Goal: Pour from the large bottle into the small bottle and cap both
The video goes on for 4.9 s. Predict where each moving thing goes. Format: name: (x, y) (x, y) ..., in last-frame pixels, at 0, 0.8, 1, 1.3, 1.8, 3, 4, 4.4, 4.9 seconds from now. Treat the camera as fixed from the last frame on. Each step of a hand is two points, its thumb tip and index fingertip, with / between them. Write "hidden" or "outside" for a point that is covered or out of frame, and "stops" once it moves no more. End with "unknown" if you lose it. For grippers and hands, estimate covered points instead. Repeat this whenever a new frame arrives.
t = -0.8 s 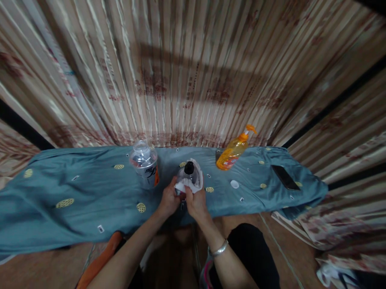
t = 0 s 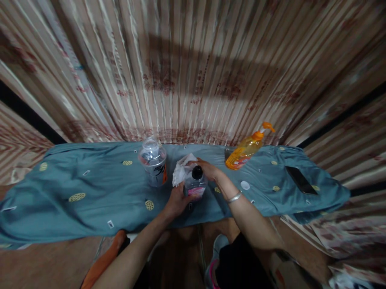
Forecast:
small clear bottle with pink label and black cap: (195, 185) (196, 182) (195, 181) (194, 176) (201, 177) (205, 176) (205, 176) (204, 178) (201, 177)
white tissue: (182, 169) (218, 176) (191, 179) (193, 184) (199, 178) (209, 181) (209, 187) (208, 190) (207, 175)
right hand: (187, 162)/(188, 166) (210, 183)/(210, 168) (190, 181)/(198, 161) (191, 185)/(201, 168) (194, 174)/(207, 159) (196, 178)/(208, 170) (193, 182)/(208, 174) (195, 185)/(207, 174) (195, 170)/(203, 160)

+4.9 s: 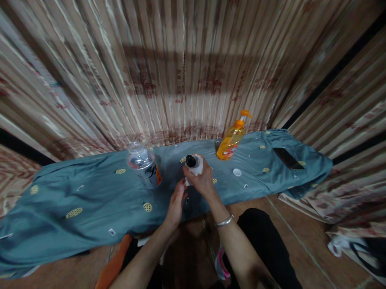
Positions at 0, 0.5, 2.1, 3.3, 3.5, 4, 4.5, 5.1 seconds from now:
small clear bottle with pink label and black cap: (192, 172) (198, 167) (200, 163) (237, 152) (236, 155) stops
white tissue: (195, 169) (204, 181) (192, 188) stops
large clear bottle with orange label: (145, 166) (145, 166) (145, 166) (145, 166) (145, 166) (145, 166) (144, 167) (156, 178)
white bottle cap: (237, 172) (237, 172) (237, 172) (237, 172) (237, 172) (236, 172) (197, 173) (171, 169)
left hand: (182, 185)/(187, 179) (204, 178)/(188, 160) (209, 171)/(196, 160) (237, 175)/(228, 161) (229, 175)/(221, 162) (189, 185)/(183, 172) (154, 173)/(119, 161) (163, 187)/(148, 169)
right hand: (184, 166)/(190, 156) (195, 182)/(199, 174) (206, 176)/(204, 163) (234, 164)/(234, 159) (234, 171)/(236, 163) (231, 173)/(232, 170) (195, 177)/(194, 167) (175, 175)/(170, 162)

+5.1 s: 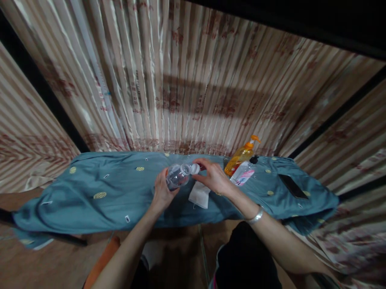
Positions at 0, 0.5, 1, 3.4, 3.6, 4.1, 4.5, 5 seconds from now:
white tissue: (200, 194) (200, 194) (200, 194) (195, 177) (191, 169) (181, 166) (183, 163) (184, 162)
large clear bottle with orange label: (174, 177) (176, 183) (174, 185) (184, 185) (187, 188) (176, 180) (177, 180) (179, 179)
white bottle cap: (195, 169) (196, 175) (197, 179) (185, 166) (189, 173) (173, 163) (178, 162) (183, 162)
left hand: (177, 187)/(169, 169) (180, 191)/(177, 172) (176, 191)/(178, 173) (189, 194)/(182, 176) (192, 201)/(189, 183) (183, 181)/(178, 173) unknown
right hand: (193, 176)/(191, 165) (197, 183)/(191, 173) (196, 184)/(195, 176) (194, 149)/(178, 161) (178, 144)/(168, 170) (182, 165)/(179, 159) (189, 168)/(186, 156) (184, 172)/(188, 157)

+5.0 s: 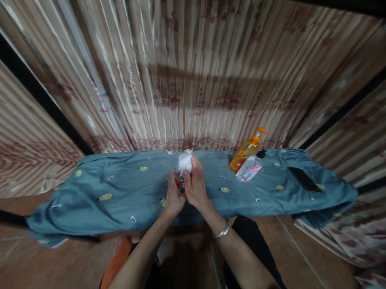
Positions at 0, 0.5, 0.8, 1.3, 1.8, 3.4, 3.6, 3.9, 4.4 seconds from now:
white tissue: (186, 161) (199, 187) (199, 162) (207, 167) (185, 209) (239, 188) (212, 175) (169, 192) (231, 182)
large clear bottle with orange label: (183, 178) (190, 177) (189, 178) (192, 178) (172, 177) (150, 178) stops
white bottle cap: (186, 161) (191, 160) (194, 157) (194, 157) (160, 144) (145, 158) (147, 156) (142, 156) (146, 159)
left hand: (188, 188)/(175, 168) (191, 191)/(179, 169) (196, 192)/(180, 170) (195, 194)/(180, 169) (175, 184)/(162, 168) (159, 186)/(144, 176) stops
right hand: (186, 172)/(190, 156) (199, 182)/(194, 177) (201, 167)/(199, 157) (204, 172)/(199, 163) (189, 181)/(175, 187) (239, 195)/(235, 187) (209, 183)/(208, 176) (172, 205)/(168, 195) (229, 188)/(227, 182)

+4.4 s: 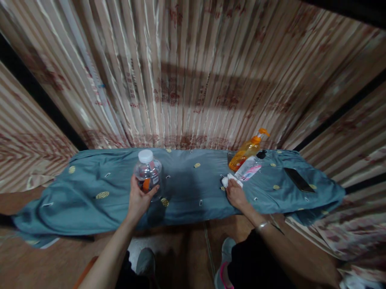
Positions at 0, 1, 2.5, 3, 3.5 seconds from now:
white tissue: (230, 181) (217, 167) (186, 207) (192, 188) (195, 188)
right hand: (227, 186)/(225, 180) (216, 174)/(212, 166) (191, 195)/(184, 202) (199, 180)/(198, 169) (208, 181)/(205, 174)

